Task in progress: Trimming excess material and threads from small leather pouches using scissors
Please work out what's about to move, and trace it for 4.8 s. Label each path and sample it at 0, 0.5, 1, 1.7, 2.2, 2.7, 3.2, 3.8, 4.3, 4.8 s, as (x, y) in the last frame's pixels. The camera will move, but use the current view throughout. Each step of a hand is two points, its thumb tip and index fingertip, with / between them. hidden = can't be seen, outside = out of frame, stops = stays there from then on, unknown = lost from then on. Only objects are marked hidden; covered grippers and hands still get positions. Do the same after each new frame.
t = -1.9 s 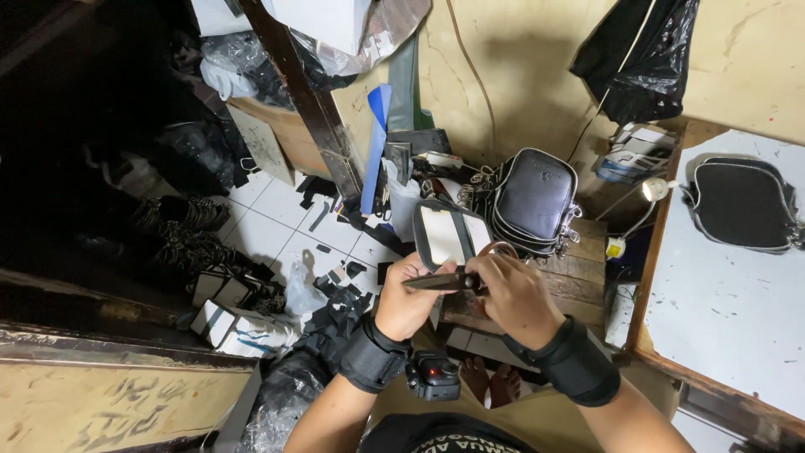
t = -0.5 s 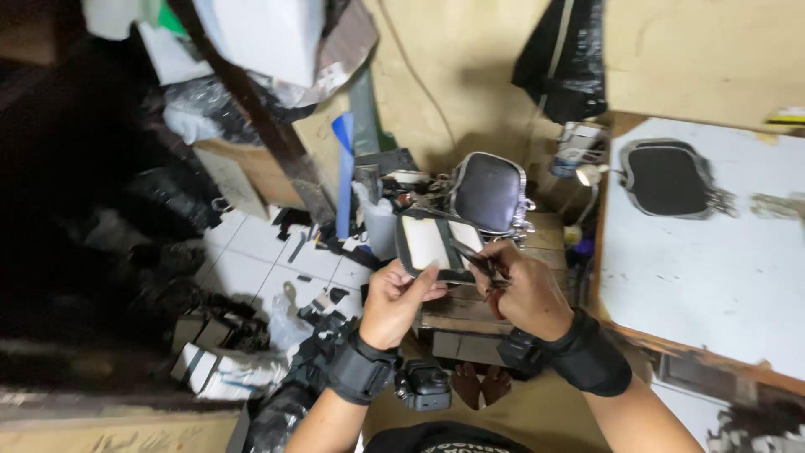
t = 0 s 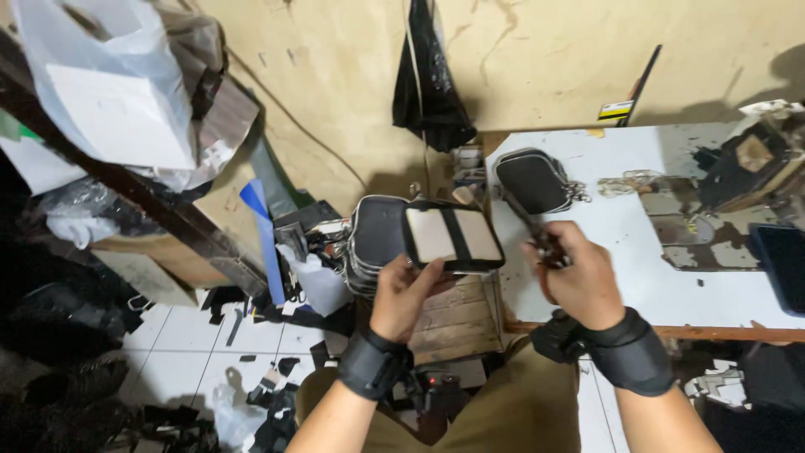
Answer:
orange-handled scissors: (541, 239) (642, 219) (571, 248) (574, 249) (560, 258) stops
black leather pouch with white lining: (453, 237) (552, 150) (566, 174) stops
black leather pouch with white lining: (380, 232) (380, 232) (380, 232) (380, 232) (380, 232) (381, 239) (373, 230) (364, 322) (323, 363) (315, 355)
left hand: (441, 261)/(442, 254) (586, 179)/(550, 179) (479, 256)/(472, 261) (389, 274)/(379, 261) (397, 273)/(394, 264) (408, 274)/(400, 273) (376, 243)/(370, 243) (323, 306)/(323, 291) (323, 317)/(328, 318) (320, 319)/(328, 326)
right hand: (528, 254)/(544, 234) (617, 242)/(640, 232) (577, 271)/(574, 247) (583, 259)/(589, 239) (439, 272)/(435, 251) (444, 276)/(437, 256) (451, 278)/(446, 259) (423, 285)/(418, 264) (373, 305)/(375, 284) (358, 317)/(358, 315)

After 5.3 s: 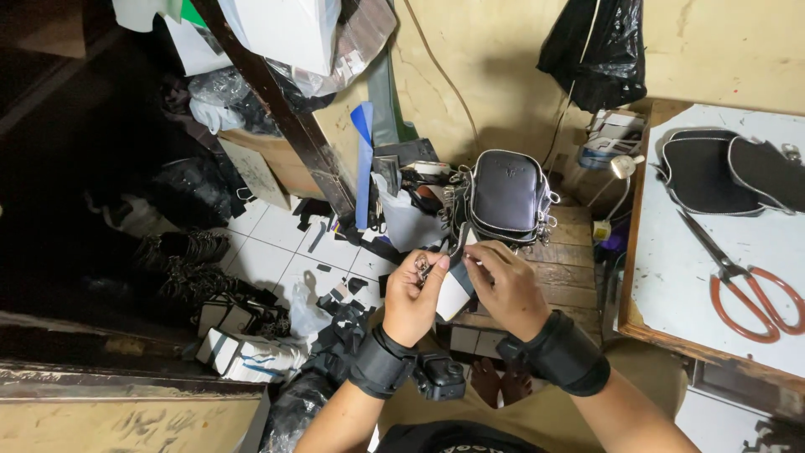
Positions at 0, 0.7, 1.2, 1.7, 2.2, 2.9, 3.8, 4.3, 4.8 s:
right hand: (469, 259)/(466, 256) (471, 261)/(468, 258) (474, 263)/(474, 260) (471, 265)/(468, 259) (478, 261)/(478, 259) (480, 263)/(482, 255) (499, 258)/(509, 246) (491, 259)/(493, 249) (445, 284)/(448, 281)

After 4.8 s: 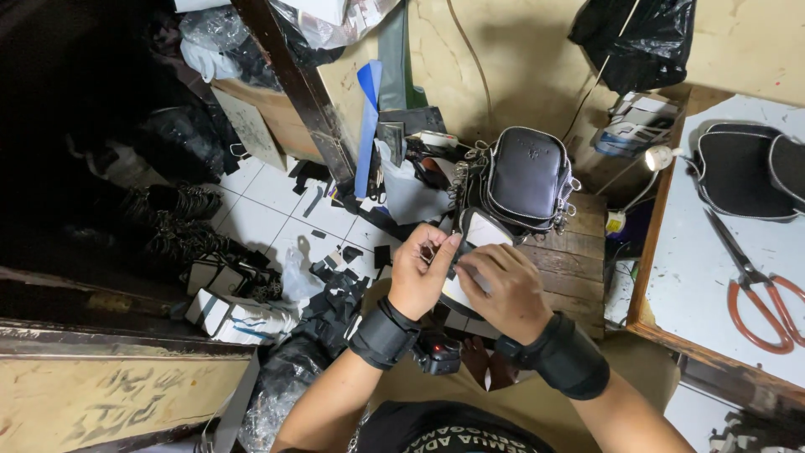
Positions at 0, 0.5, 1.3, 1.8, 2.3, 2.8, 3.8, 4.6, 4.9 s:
black leather pouch with white lining: (470, 262) (467, 265) (465, 259) (462, 260) (464, 260) (460, 261) (468, 273) (474, 289) (476, 283)
left hand: (455, 236)/(449, 247) (456, 234)/(448, 248) (457, 237)/(450, 251) (450, 232)/(444, 246) (456, 240)/(450, 252) (444, 234)/(439, 247) (449, 252)/(454, 252) (457, 264)/(463, 265) (453, 259)/(460, 261)
right hand: (457, 267)/(460, 263) (469, 263)/(468, 265) (465, 269)/(468, 268) (475, 264)/(476, 259) (463, 269)/(467, 267) (475, 263)/(476, 260) (476, 262)/(469, 240) (476, 258)/(478, 258) (494, 248)/(496, 244)

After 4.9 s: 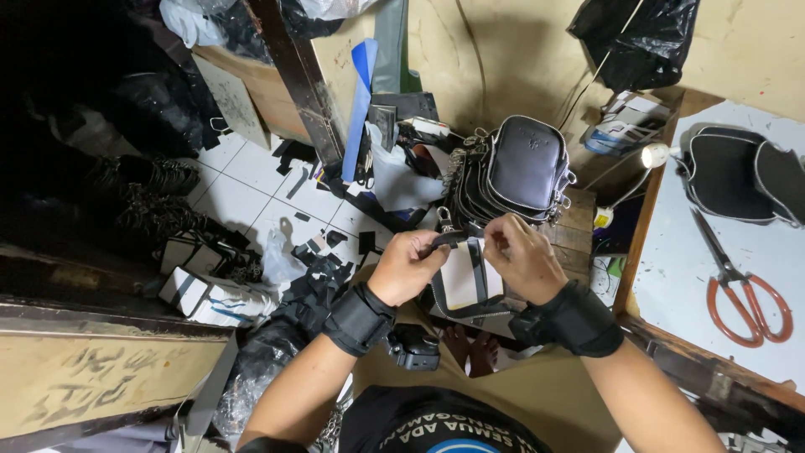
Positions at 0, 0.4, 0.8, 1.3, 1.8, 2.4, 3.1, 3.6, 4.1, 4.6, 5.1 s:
black leather pouch with white lining: (467, 273) (465, 277) (459, 279) (461, 256) (463, 275) (461, 280) stops
right hand: (487, 238)/(489, 235) (483, 248)/(479, 232) (470, 249)/(466, 239) (480, 256)/(471, 253) (479, 251)/(473, 237) (481, 251)/(480, 244) (478, 255)/(476, 246) (472, 251)/(467, 242) stops

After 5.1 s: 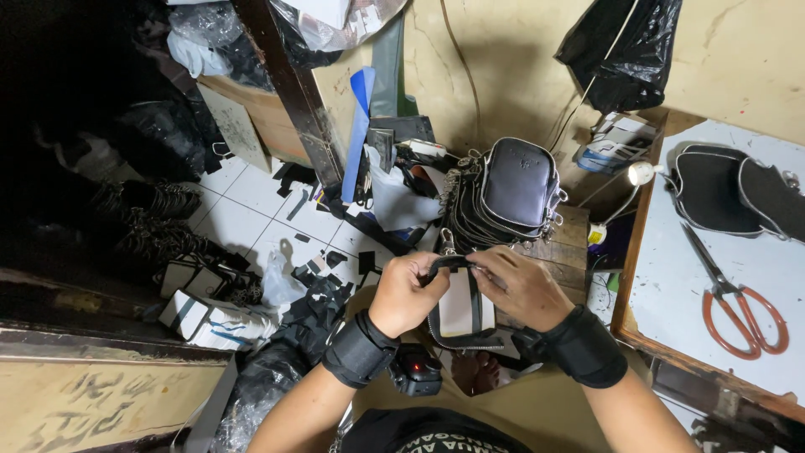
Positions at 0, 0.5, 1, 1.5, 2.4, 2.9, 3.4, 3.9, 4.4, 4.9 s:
orange-handled scissors: (722, 287) (722, 287) (722, 287) (722, 287) (713, 273) (702, 274) (697, 286) (502, 292) (485, 290) (485, 289)
black leather pouch with white lining: (462, 302) (463, 301) (460, 300) (443, 287) (476, 299) (480, 298) (456, 276) (417, 280) (423, 284) (426, 286)
left hand: (444, 274)/(450, 273) (441, 272)/(447, 269) (439, 270)/(448, 268) (409, 258)/(415, 256) (450, 273)/(455, 263) (454, 271)/(457, 263) (417, 251)/(423, 253) (372, 259)/(377, 268) (377, 261)/(385, 262) (383, 262)/(386, 272)
right hand: (476, 271)/(468, 259) (490, 260)/(486, 255) (477, 266)/(474, 261) (523, 263)/(524, 255) (705, 307)/(722, 286) (717, 320)/(717, 287) (695, 326)/(711, 286) (516, 320)/(506, 275) (490, 325)/(484, 274) (499, 318)/(487, 273)

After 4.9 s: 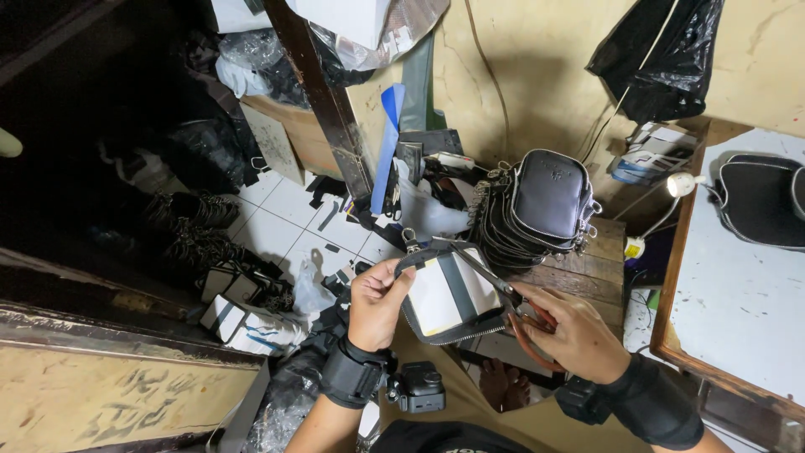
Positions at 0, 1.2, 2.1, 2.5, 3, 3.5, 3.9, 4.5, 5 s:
orange-handled scissors: (512, 296) (503, 301) (534, 290) (512, 288) (516, 290) hidden hidden hidden (539, 286)
black leather pouch with white lining: (453, 292) (450, 295) (449, 285) (425, 271) (427, 269) (443, 256) (451, 254) (459, 285) (462, 287)
left hand: (411, 268)/(414, 277) (421, 273)/(428, 278) (412, 264)/(419, 270) (385, 257)/(389, 255) (387, 253)/(388, 252) (391, 250)/(434, 271) (447, 271)/(452, 277) (463, 294)/(473, 291) (464, 300)/(470, 297)
right hand: (526, 327)/(514, 281) (518, 330)/(508, 288) (539, 317)/(535, 274) (514, 317)/(518, 290) (522, 312)/(527, 291) (485, 283)/(483, 272) (482, 282)/(483, 275) (483, 294)/(475, 283) (479, 289)/(476, 286)

